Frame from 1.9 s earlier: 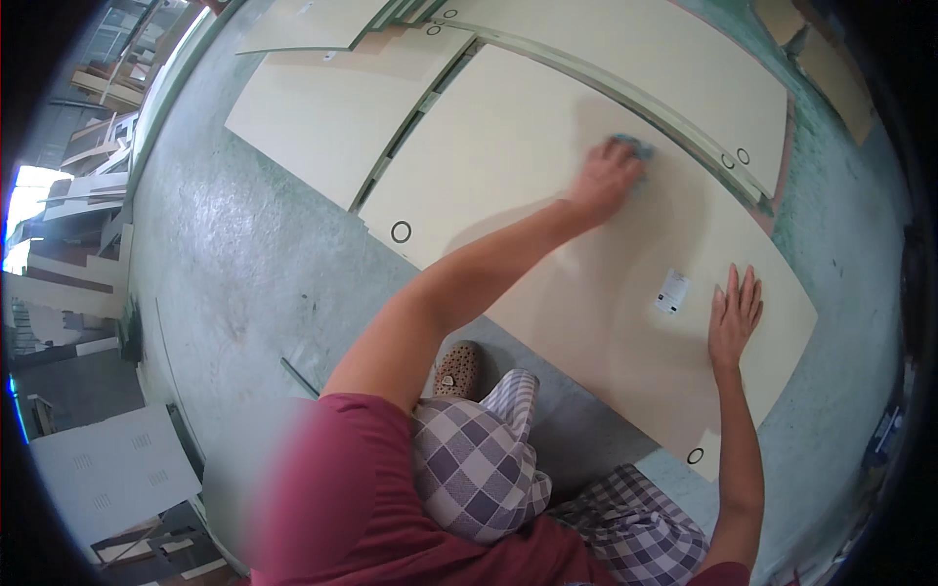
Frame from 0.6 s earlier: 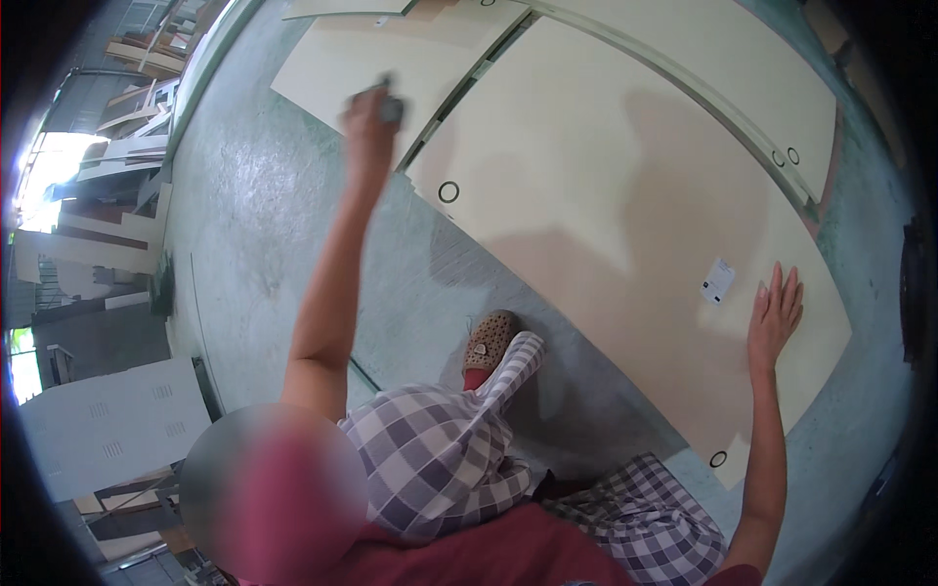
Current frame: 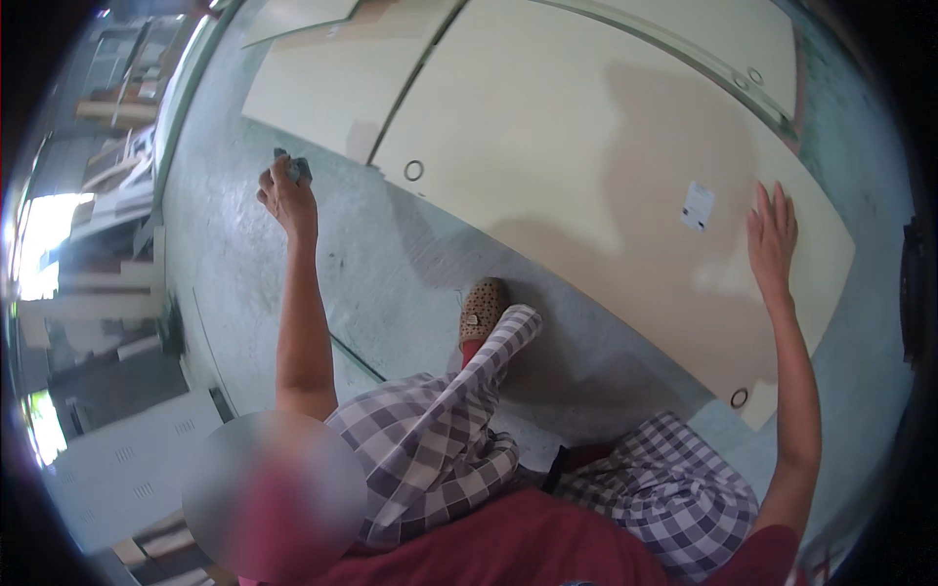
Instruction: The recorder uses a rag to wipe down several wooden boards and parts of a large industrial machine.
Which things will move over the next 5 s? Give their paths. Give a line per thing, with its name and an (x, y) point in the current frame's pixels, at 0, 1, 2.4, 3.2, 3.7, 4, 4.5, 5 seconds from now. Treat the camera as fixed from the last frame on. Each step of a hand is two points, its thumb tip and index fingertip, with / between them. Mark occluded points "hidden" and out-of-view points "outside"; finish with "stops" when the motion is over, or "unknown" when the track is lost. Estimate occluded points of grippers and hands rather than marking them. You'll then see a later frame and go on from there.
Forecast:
light blue-grey rag: (296, 168) (667, 266) (836, 189) hidden hidden hidden hidden hidden
left hand: (303, 177)/(292, 157) (620, 245)/(618, 172) (595, 213)/(584, 147) unknown
right hand: (752, 209)/(760, 180) (682, 277)/(677, 264) (841, 208)/(850, 171) unknown

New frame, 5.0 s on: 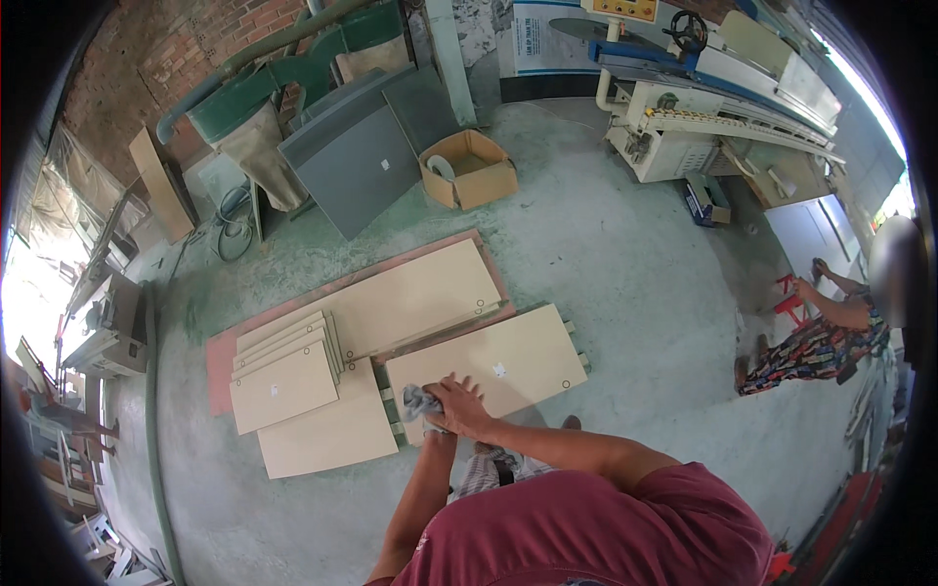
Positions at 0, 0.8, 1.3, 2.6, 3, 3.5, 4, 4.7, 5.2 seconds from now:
light blue-grey rag: (421, 401) (517, 386) (521, 414) outside outside outside outside hidden hidden
left hand: (407, 392)/(429, 384) (531, 397)/(517, 365) (552, 386)/(543, 382) outside unknown
right hand: (432, 411)/(438, 385) (517, 369)/(510, 372) (620, 426)/(601, 416) outside outside outside outside unknown

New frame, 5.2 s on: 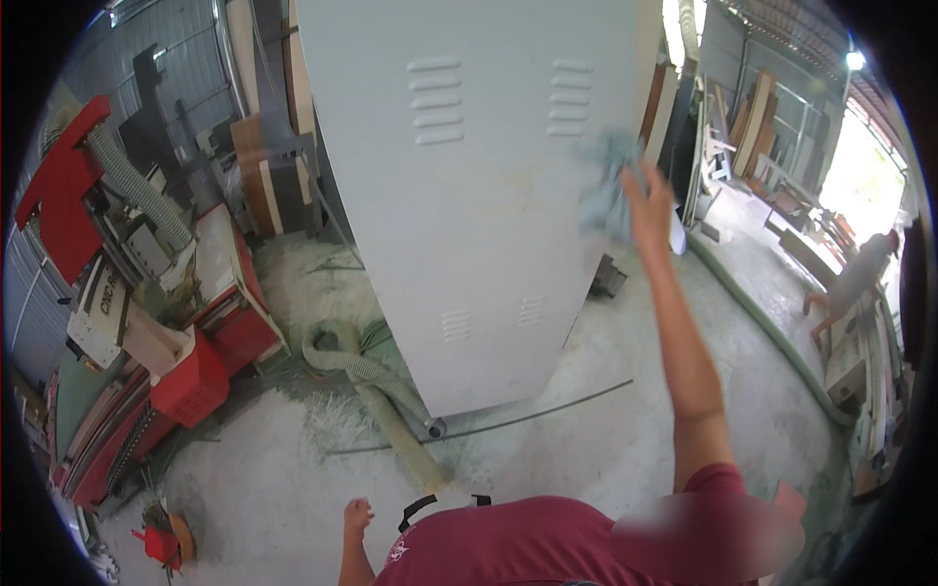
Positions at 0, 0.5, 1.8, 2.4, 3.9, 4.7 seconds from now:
light blue-grey rag: (610, 188) hidden (515, 454) (498, 452) (535, 230) (514, 162)
left hand: (365, 499)/(367, 501) (442, 527)/(442, 533) (508, 454)/(509, 444) (502, 461)/(478, 459) (499, 391)/(501, 387) (451, 530)/(453, 532)

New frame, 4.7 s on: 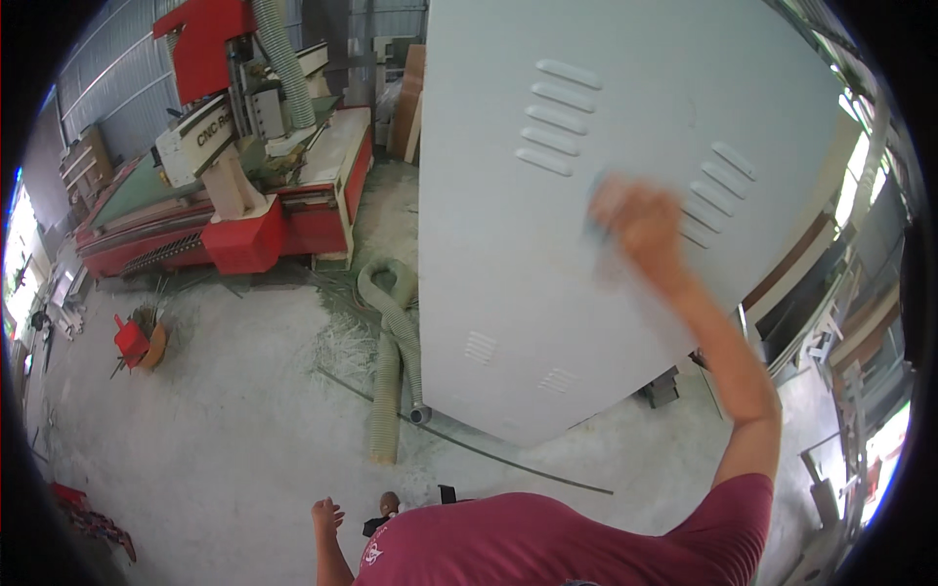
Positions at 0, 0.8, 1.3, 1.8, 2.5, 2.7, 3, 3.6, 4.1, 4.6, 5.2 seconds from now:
light blue-grey rag: (599, 212) (613, 112) (447, 310) outside (395, 188) (395, 229) (467, 467) (310, 420) (130, 392) (125, 298) (158, 167)
left hand: (329, 500)/(331, 503) (329, 551)/(334, 554) (316, 551)/(321, 552) (296, 546)/(301, 548) (266, 541)/(272, 543) (274, 542)/(282, 547) (283, 553)/(290, 557) (206, 501)/(215, 502) (122, 390)/(128, 384) (125, 298)/(129, 295) (131, 219)/(140, 221)
right hand: (625, 220)/(613, 201) (645, 122)/(630, 87) (462, 300)/(449, 292) outside unknown

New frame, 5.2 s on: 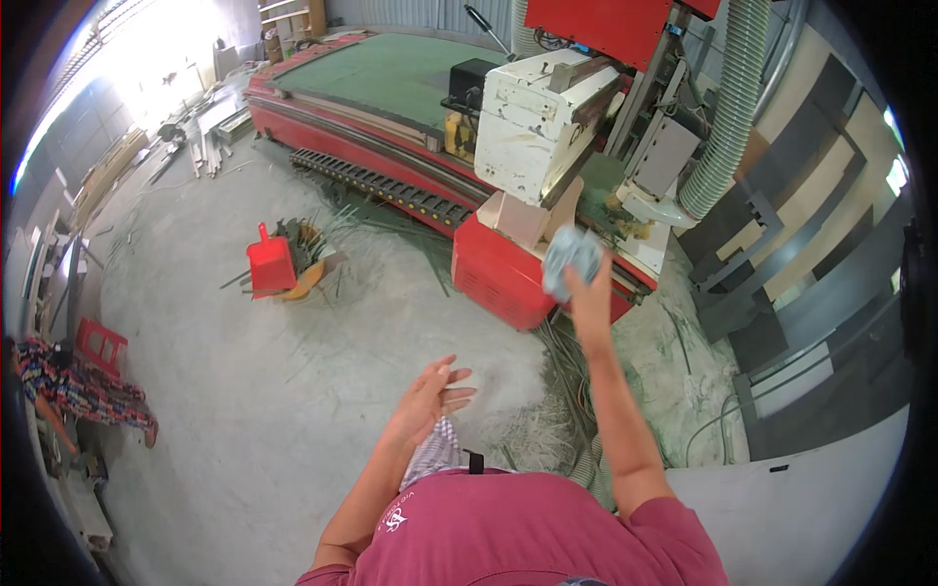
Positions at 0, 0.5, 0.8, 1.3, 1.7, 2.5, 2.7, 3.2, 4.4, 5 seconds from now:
light blue-grey rag: (570, 261) (560, 147) (602, 110) (609, 109) (650, 88) (589, 73) (597, 10) hidden (508, 37) (444, 139)
left hand: (445, 366)/(457, 358) (458, 160)/(464, 163) (530, 141)/(531, 143) (516, 165)/(517, 173) (505, 200)/(504, 207) (390, 343)/(388, 352) (388, 318)/(387, 325) (372, 413)/(372, 420) (372, 328)/(374, 335) (354, 350)/(354, 357)
right hand: (568, 267)/(582, 242) (563, 144)/(579, 135) (596, 109)/(605, 101) (602, 117)/(612, 108) (645, 95)/(653, 85) (600, 79)/(599, 56) (601, 13)/outside (641, 68)/(633, 53) (515, 41)/(504, 32) (466, 143)/(445, 137)

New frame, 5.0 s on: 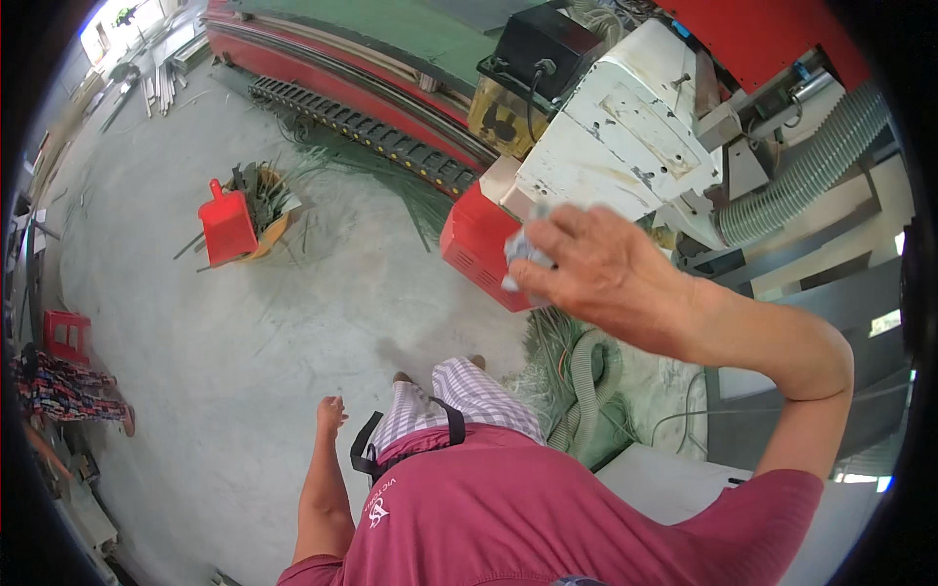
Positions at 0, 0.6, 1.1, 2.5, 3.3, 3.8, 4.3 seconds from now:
light blue-grey rag: (528, 252) (566, 95) (605, 110) (572, 248) (501, 329) (399, 282) (367, 132)
left hand: (340, 397)/(341, 400) (341, 418)/(343, 422) (348, 402)/(348, 405) (353, 394)/(352, 397) (342, 382)/(343, 386) (366, 270)/(360, 256) (376, 124)/(371, 116)
right hand: (571, 274)/(533, 253) (565, 167)/(553, 153) (570, 203)/(563, 193) (568, 280)/(559, 273) (510, 319)/(501, 318) (419, 265)/(415, 259) (398, 110)/(378, 118)

